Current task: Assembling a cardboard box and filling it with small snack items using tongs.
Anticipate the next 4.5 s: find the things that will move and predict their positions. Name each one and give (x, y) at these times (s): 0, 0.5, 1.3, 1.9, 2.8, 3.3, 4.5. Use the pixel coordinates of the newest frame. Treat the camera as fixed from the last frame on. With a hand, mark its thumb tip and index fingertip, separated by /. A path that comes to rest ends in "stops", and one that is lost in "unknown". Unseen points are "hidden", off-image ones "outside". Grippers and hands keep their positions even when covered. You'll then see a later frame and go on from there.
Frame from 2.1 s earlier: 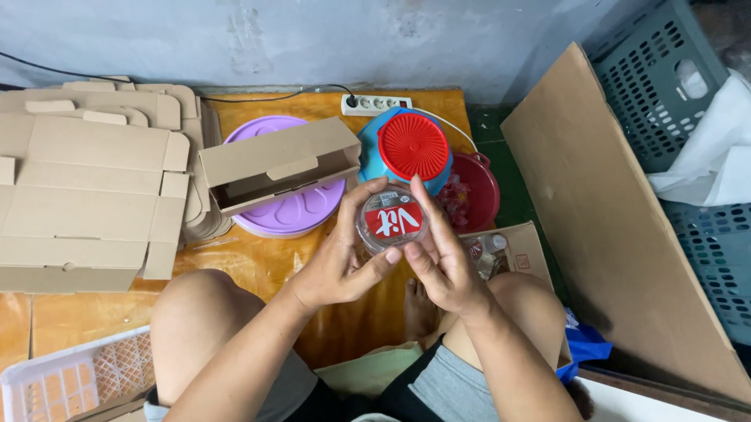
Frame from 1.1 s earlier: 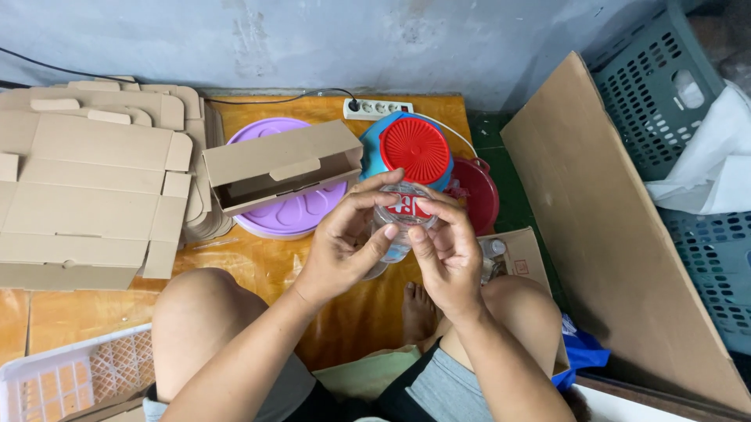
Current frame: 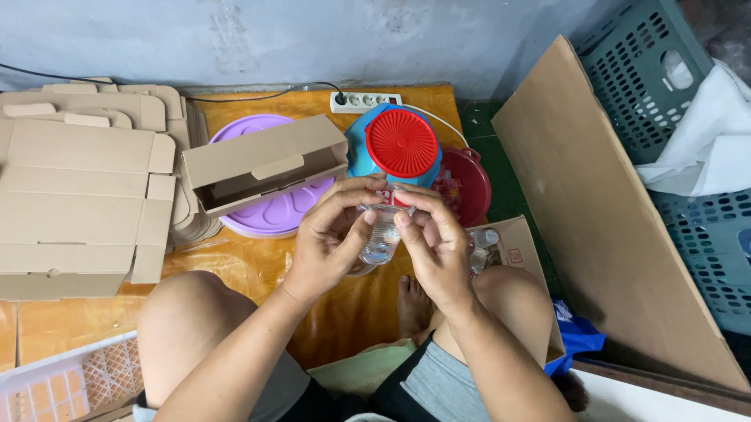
clear Vit water cup with red label: (380, 225) (380, 226) (377, 222) (380, 218) (377, 210) (375, 209) (383, 212)
left hand: (376, 213)/(383, 201) (374, 214)/(382, 201) (365, 199)/(372, 182) (367, 201)/(370, 176) (379, 215)/(373, 169) (369, 227)/(361, 163) (380, 244)/(361, 179)
right hand: (394, 215)/(393, 196) (397, 215)/(388, 199) (377, 225)/(399, 172) (377, 221)/(400, 170) (389, 219)/(398, 175) (390, 230)/(399, 183) (403, 243)/(418, 191)

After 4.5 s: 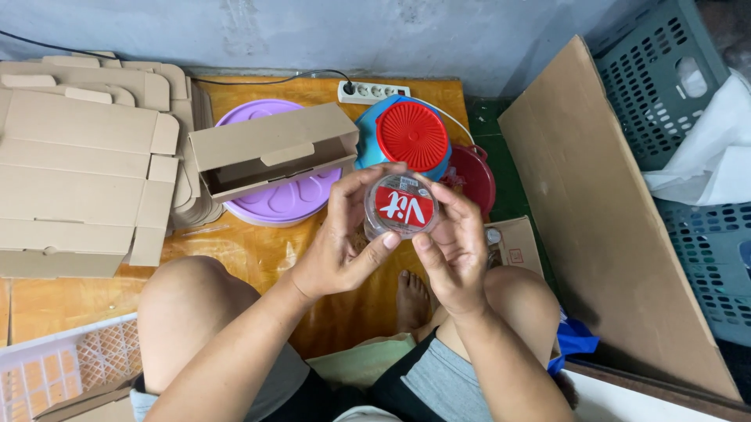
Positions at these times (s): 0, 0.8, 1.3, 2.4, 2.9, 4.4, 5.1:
clear Vit water cup with red label: (400, 207) (401, 210) (399, 215) (395, 223) (396, 222) (394, 223) (386, 203)
left hand: (395, 240)/(380, 173) (397, 231)/(390, 172) (397, 221)/(406, 195) (390, 204)/(405, 195) (392, 205)/(402, 192) (382, 201)/(403, 192) (376, 188)/(374, 166)
right hand: (418, 240)/(436, 188) (419, 229)/(429, 193) (419, 220)/(422, 199) (419, 208)/(416, 198) (419, 206)/(415, 193) (407, 203)/(407, 195) (373, 225)/(396, 179)

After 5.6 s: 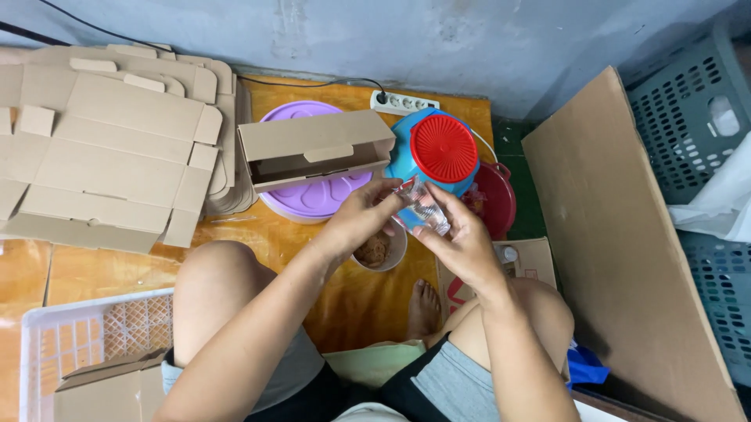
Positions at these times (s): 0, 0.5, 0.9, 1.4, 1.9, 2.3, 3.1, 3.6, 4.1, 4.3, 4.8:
clear Vit water cup with red label: (418, 207) (385, 200) (362, 197) (339, 195) (332, 189) (326, 186) (342, 191) stops
round red ribbed lid: (444, 148) (444, 148) (444, 148) (444, 148) (444, 148) (444, 148) (441, 150) (444, 157) (439, 156) (414, 211) (382, 237)
left hand: (406, 201)/(401, 185) (365, 194)/(360, 197) (349, 192)/(341, 188) (323, 196)/(311, 180) (316, 190)/(298, 176) (310, 186)/(292, 175) (321, 189)/(310, 177) (315, 185)/(306, 172) stops
right hand: (413, 233)/(428, 183) (385, 215)/(388, 184) (382, 193)/(370, 178) (381, 150)/(375, 133) (382, 149)/(378, 133) (387, 150)/(387, 128) (414, 186)/(418, 178) (418, 178)/(420, 169) (421, 182)/(423, 177) (396, 244)/(396, 238) (369, 266)/(368, 261)

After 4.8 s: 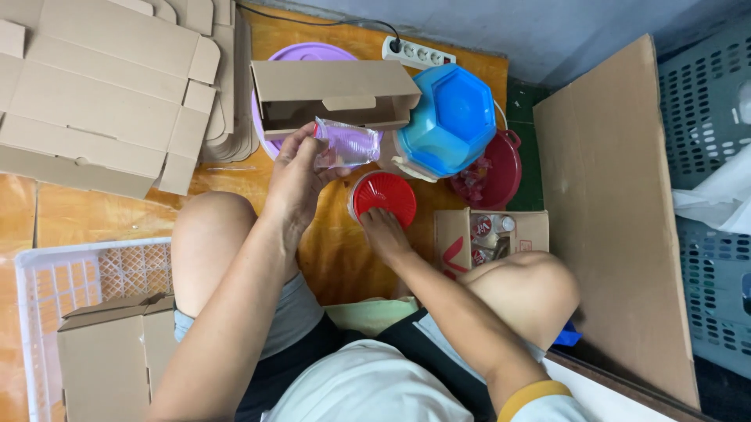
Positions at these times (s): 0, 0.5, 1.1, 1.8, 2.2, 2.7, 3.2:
clear Vit water cup with red label: (347, 144) (347, 145) (340, 144) (350, 124) (369, 117) (368, 128) (364, 129)
folded cardboard snack box: (334, 98) (334, 98) (327, 99) (328, 113) (327, 108) (324, 111) (322, 112)
left hand: (323, 139)/(314, 123) (322, 141)/(312, 124) (322, 142)/(303, 124) (330, 119)/(306, 106) (367, 117)/(338, 100) (357, 123)/(338, 130) (354, 132)/(338, 132)
right hand: (369, 229)/(368, 223) (363, 226)/(367, 218) (400, 118)/(413, 73) (407, 100)/(398, 90) (409, 100)/(402, 91) (407, 102)/(400, 92) (404, 106)/(397, 93)

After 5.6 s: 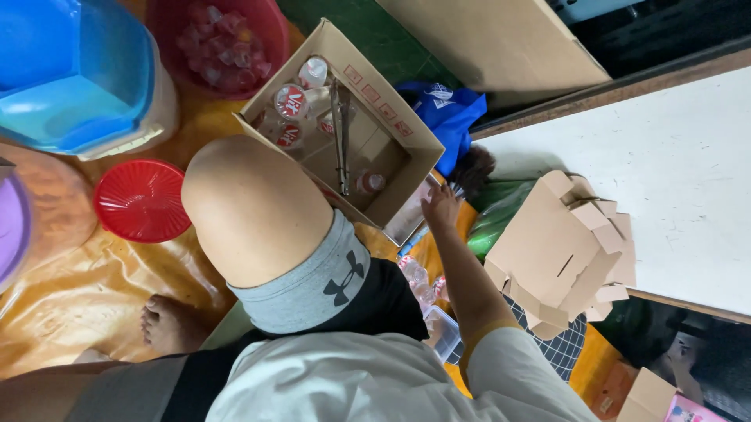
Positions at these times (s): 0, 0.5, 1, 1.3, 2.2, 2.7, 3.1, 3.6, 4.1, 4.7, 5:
small clear plastic bag: hidden (431, 190) (466, 173) (390, 127) (324, 125) (46, 126) outside (24, 198) (31, 210) (56, 236) (78, 231)
right hand: (419, 200)/(428, 183) (428, 194)/(431, 189) (477, 188)/(478, 182) (383, 144)/(388, 140) (354, 133)/(350, 130) (115, 172)/(99, 149) (29, 218)/(35, 218) (34, 193)/(44, 198) (70, 209)/(67, 214) (81, 271)/(84, 244) (74, 230)/(74, 206)

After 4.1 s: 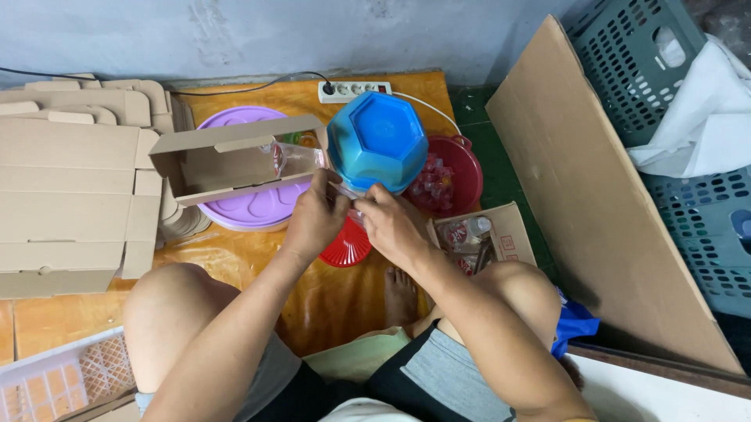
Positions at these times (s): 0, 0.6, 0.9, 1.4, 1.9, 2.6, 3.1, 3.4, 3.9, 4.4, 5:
blue hexagonal lid: (377, 141) (377, 141) (377, 141) (379, 138) (405, 116) (459, 194) (457, 180) stops
small clear plastic bag: (350, 199) (342, 219) (347, 222) (344, 223) (342, 225) (344, 229) (358, 226) (359, 219) (358, 221) (360, 210) (369, 140)
metal tongs: (482, 253) (482, 253) (482, 253) (482, 253) (482, 253) (482, 253) (482, 253) (482, 253) (489, 271) (533, 268) (414, 170)
left hand: (341, 201)/(339, 187) (328, 198)/(327, 189) (327, 204)/(325, 201) (324, 200)/(325, 200) (319, 202)/(320, 200) (326, 206)/(325, 203) (335, 206)/(333, 204) (336, 204)/(331, 199) (333, 205)/(328, 201) (334, 197)/(332, 193) (341, 143)/(342, 138)
right hand: (365, 211)/(360, 212) (343, 246)/(352, 232) (356, 222)/(363, 210) (387, 179)/(394, 149) (417, 157)/(424, 132) (468, 201)/(469, 183) (527, 171)/(525, 165) (527, 259)/(530, 263) (485, 287)/(486, 294) (549, 321)/(549, 303) (432, 193)/(437, 172)

